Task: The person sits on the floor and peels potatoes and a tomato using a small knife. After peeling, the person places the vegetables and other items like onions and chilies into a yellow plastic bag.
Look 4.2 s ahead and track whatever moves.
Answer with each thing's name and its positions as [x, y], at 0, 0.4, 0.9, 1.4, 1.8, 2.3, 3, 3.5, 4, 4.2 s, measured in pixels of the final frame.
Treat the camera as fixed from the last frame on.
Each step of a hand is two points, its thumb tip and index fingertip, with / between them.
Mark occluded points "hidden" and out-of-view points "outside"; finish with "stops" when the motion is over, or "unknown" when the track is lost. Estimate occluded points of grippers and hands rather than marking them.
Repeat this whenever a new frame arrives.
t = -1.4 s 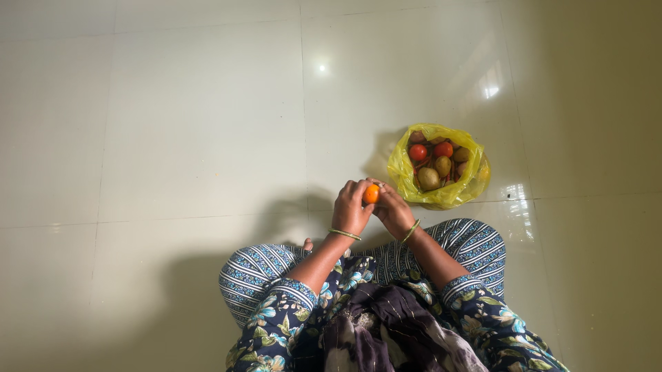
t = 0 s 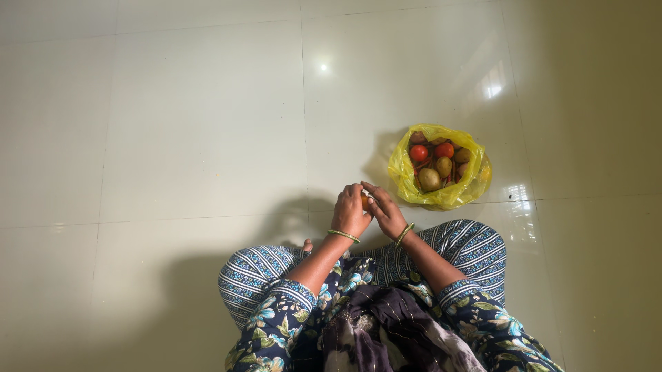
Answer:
small orange tomato: [366, 200] [373, 208] [369, 197] [353, 176] [329, 167] [311, 170] [301, 171] [292, 177] stops
small crumpled grey cloth: hidden hidden [370, 185] [368, 206] [370, 204] [382, 204] hidden hidden hidden hidden
left hand: [368, 207]/[361, 190] [373, 220]/[370, 184] [371, 209]/[367, 176] [357, 188]/[351, 164] [334, 174]/[324, 158] [311, 177]/[305, 163] [306, 181]/[295, 165] [311, 148]/[295, 134] [351, 161]/[343, 142] [357, 189]/[352, 172]
right hand: [369, 200]/[363, 183] [374, 196]/[365, 193] [383, 187]/[366, 190] [376, 192]/[363, 198] [373, 204]/[370, 202] [383, 205]/[383, 203] [448, 173]/[456, 157] [428, 166]/[428, 160] stops

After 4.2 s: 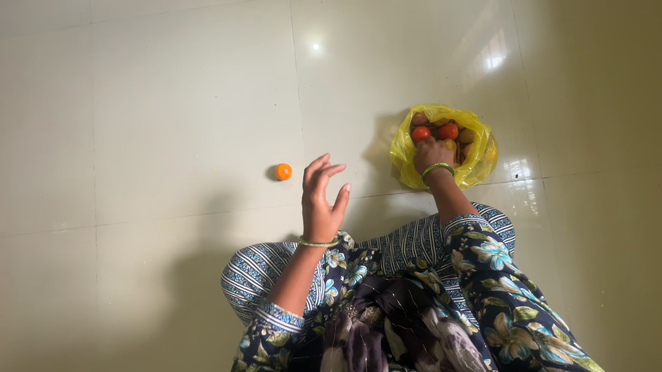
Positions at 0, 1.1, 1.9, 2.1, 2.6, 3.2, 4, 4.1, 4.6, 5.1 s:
small crumpled grey cloth: hidden [412, 178] [382, 194] [379, 195] [425, 156] hidden hidden hidden [437, 153] [400, 174]
curved orange-red chili: hidden [390, 151] [355, 173] [350, 170] [321, 166] [333, 162] [335, 161] [335, 162] [340, 159] [350, 160]
thin dark red chili: hidden [380, 179] [355, 182] [368, 177] [404, 163] hidden hidden hidden hidden hidden
straight red chili: hidden hidden hidden hidden hidden hidden hidden hidden [417, 149] [379, 152]
left hand: [346, 186]/[341, 168] [374, 194]/[377, 187] [366, 186]/[365, 186] [362, 184]/[361, 185] [334, 173]/[335, 175] [347, 177]/[345, 175] [349, 178]/[346, 175] [350, 178]/[347, 175] [351, 177]/[350, 176] [358, 180]/[359, 181]
right hand: [418, 151]/[421, 149] [398, 175]/[395, 178] [368, 195]/[368, 192] [365, 198]/[365, 194] [418, 156]/[419, 153] [421, 168]/[419, 160] [411, 175]/[410, 167] [410, 169]/[413, 160] [425, 159]/[430, 153] [387, 180]/[390, 169]

